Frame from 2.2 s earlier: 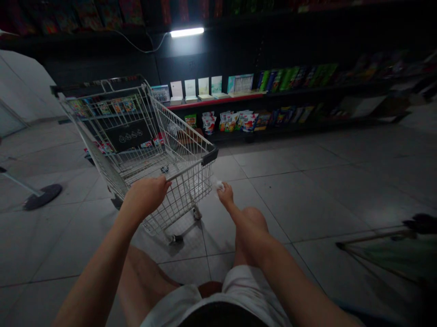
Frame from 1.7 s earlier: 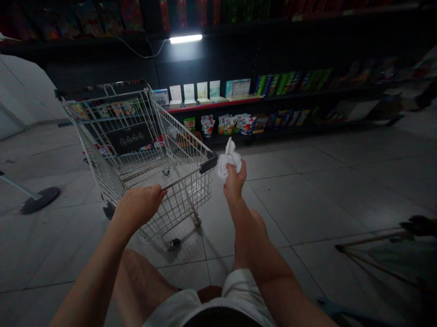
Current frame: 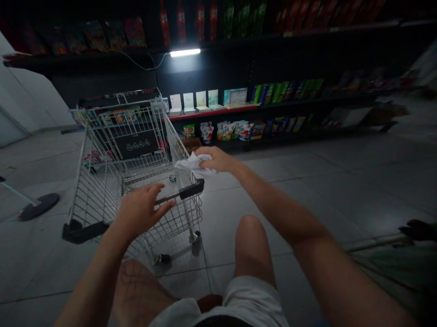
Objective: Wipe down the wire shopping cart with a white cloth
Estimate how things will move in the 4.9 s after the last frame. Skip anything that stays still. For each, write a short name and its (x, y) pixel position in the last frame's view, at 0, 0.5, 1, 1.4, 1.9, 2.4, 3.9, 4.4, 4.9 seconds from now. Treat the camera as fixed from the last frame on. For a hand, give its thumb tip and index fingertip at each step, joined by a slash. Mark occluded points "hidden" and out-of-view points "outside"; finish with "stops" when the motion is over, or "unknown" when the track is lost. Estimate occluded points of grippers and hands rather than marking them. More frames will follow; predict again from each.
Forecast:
wire shopping cart: (139, 173) (138, 172) (136, 174) (136, 173) (136, 173) (135, 173) (123, 176) (121, 177) (129, 177)
white cloth: (196, 164) (196, 199) (187, 214) (188, 211) (179, 218) (188, 211) (150, 187) (152, 187) (149, 192)
left hand: (171, 202)/(162, 190) (187, 200)/(182, 199) (184, 200)/(173, 204) (182, 201)/(171, 205) (179, 201)/(169, 206) (185, 199)/(169, 206) (155, 219)/(139, 229) (150, 227)/(133, 239) (136, 236)/(119, 247)
right hand: (201, 165)/(195, 161) (195, 203)/(194, 195) (183, 220)/(181, 215) (184, 220)/(181, 216) (180, 226)/(177, 223) (187, 216)/(184, 212) (152, 191)/(146, 191) (150, 186)/(150, 188) (147, 193)/(145, 192)

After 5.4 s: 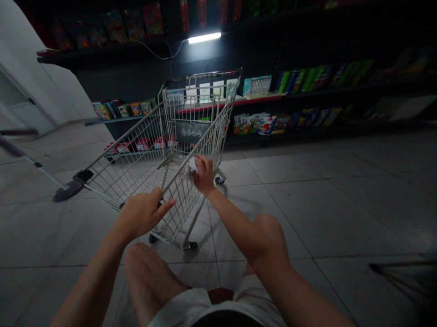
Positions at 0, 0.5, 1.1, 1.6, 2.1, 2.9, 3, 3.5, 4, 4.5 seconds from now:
wire shopping cart: (172, 162) (191, 158) (201, 156) (199, 156) (197, 159) (196, 158) (197, 160) (195, 159) stops
white cloth: (194, 165) (187, 157) (183, 172) (177, 188) (176, 225) (170, 204) (174, 201) (176, 165) (196, 172) (202, 166)
left hand: (173, 200)/(160, 205) (158, 198)/(153, 202) (155, 197)/(148, 201) (158, 191)/(148, 198) (154, 190)/(145, 197) (150, 183)/(147, 197) (152, 184)/(147, 196) (168, 179)/(164, 181) (169, 177)/(162, 182) (192, 157)/(185, 158)
right hand: (190, 172)/(190, 165) (189, 158)/(186, 151) (183, 182)/(181, 178) (174, 199)/(170, 193) (174, 230)/(171, 220) (170, 206)/(166, 208) (176, 203)/(172, 205) (181, 173)/(174, 167) (191, 185)/(190, 178) (202, 172)/(201, 165)

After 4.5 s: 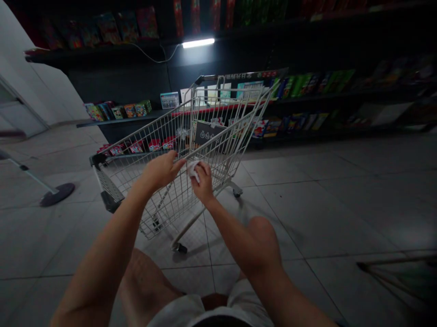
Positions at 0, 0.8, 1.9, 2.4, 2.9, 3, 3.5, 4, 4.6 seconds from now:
wire shopping cart: (186, 162) (188, 160) (186, 159) (187, 160) (183, 165) (181, 166) (177, 166) (177, 170) (171, 173)
white cloth: (195, 170) (198, 168) (225, 144) (199, 199) (190, 211) (199, 197) (204, 146) (196, 161) (185, 189)
left hand: (184, 161)/(177, 162) (189, 161)/(187, 167) (187, 159)/(186, 165) (187, 160)/(186, 166) (185, 165)/(181, 168) (184, 170)/(179, 169) (177, 172)/(172, 176) (167, 176)/(158, 184) (177, 165)/(168, 176)
right hand: (195, 176)/(194, 168) (198, 175)/(198, 166) (218, 150)/(220, 143) (198, 199)/(198, 190) (194, 195)/(195, 197) (201, 185)/(201, 186) (204, 153)/(198, 146) (195, 172)/(188, 166) (188, 197)/(181, 195)

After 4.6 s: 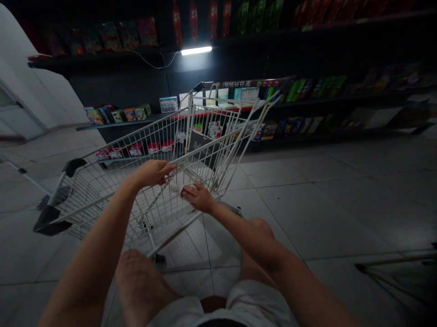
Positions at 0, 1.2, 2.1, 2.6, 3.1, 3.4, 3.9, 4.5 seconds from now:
wire shopping cart: (169, 174) (164, 173) (163, 171) (163, 171) (163, 170) (163, 173) (160, 173) (153, 176)
white cloth: (183, 190) (190, 186) (217, 134) (212, 142) (205, 192) (206, 192) (251, 89) (252, 97)
left hand: (176, 166)/(167, 177) (165, 167)/(158, 177) (166, 168)/(158, 177) (165, 169)/(157, 177) (166, 168)/(157, 175) (165, 168)/(155, 177) (157, 173)/(147, 182) (143, 168)/(138, 174)
right hand: (186, 198)/(179, 196) (187, 188)/(181, 182) (214, 145)/(214, 132) (214, 148)/(210, 143) (202, 198)/(200, 191) (204, 195)/(200, 189) (257, 90)/(253, 84) (247, 113)/(244, 97)

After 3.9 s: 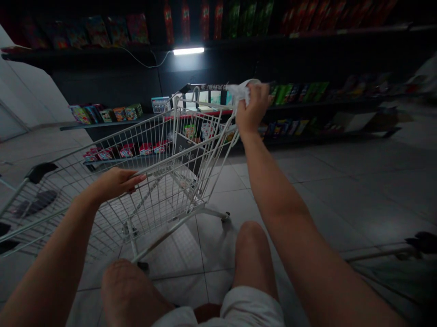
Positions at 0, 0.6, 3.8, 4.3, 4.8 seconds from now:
wire shopping cart: (148, 179) (140, 183) (130, 192) (133, 185) (132, 184)
white cloth: (242, 93) (243, 101) (213, 171) (161, 128) hidden
left hand: (145, 179)/(134, 189) (129, 174)/(124, 181) (142, 182)/(140, 177) (134, 172)/(132, 188) (126, 164)/(127, 181)
right hand: (248, 94)/(243, 87) (238, 117)/(235, 101) (218, 171)/(211, 165) (164, 122)/(167, 124) unknown

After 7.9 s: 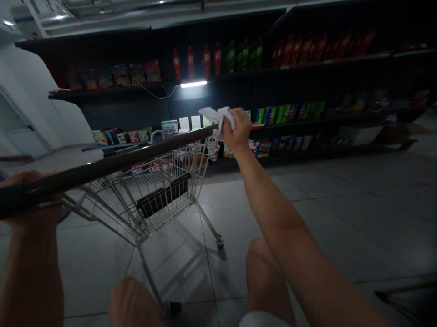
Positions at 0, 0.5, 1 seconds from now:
white cloth: (218, 118) (201, 149) (175, 137)
right hand: (221, 117)/(218, 114) (201, 148)/(201, 144) (167, 139)/(170, 141)

